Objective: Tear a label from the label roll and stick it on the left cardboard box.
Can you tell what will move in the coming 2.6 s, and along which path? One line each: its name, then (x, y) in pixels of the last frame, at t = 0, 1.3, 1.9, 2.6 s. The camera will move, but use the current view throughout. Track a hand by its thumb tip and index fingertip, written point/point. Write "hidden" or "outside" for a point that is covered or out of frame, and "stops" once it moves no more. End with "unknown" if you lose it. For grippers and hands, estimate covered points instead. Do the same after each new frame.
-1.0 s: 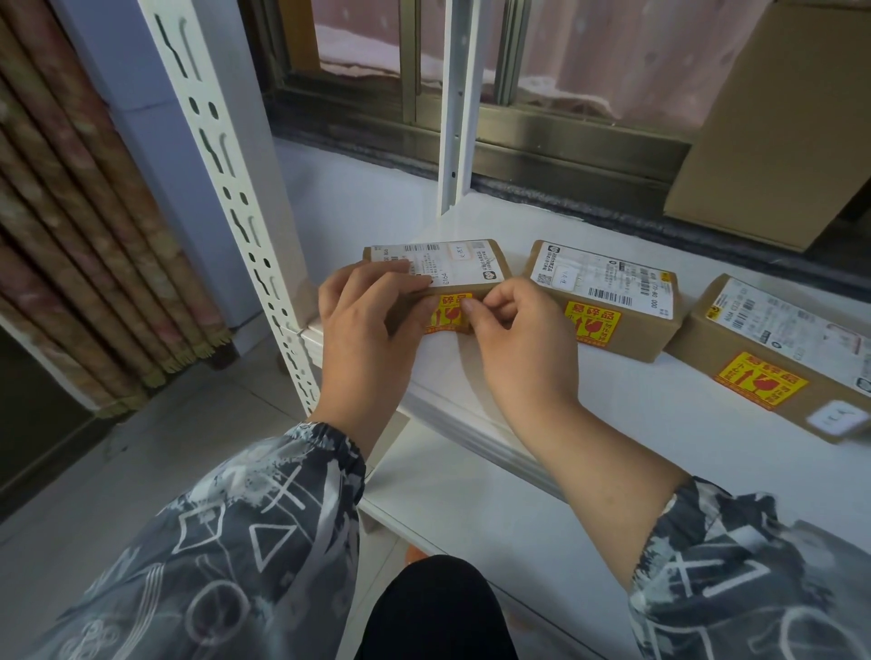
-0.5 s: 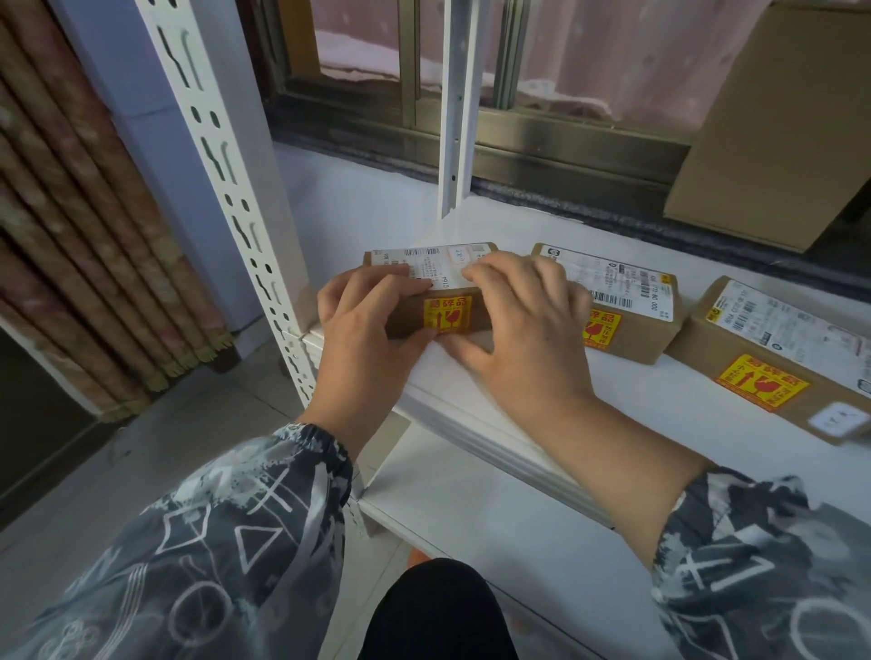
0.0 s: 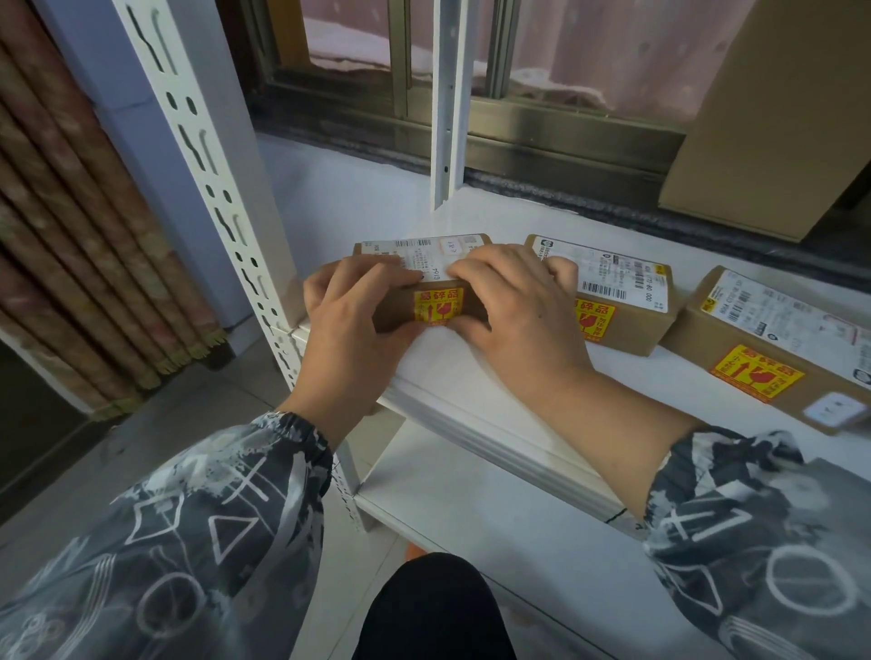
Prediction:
left hand: (421, 321)/(412, 281) (406, 291)/(412, 278) (398, 286)/(404, 277) (391, 292)/(395, 273)
right hand: (450, 321)/(456, 276) (476, 285)/(462, 278) (479, 290)/(461, 278) (491, 293)/(483, 274)

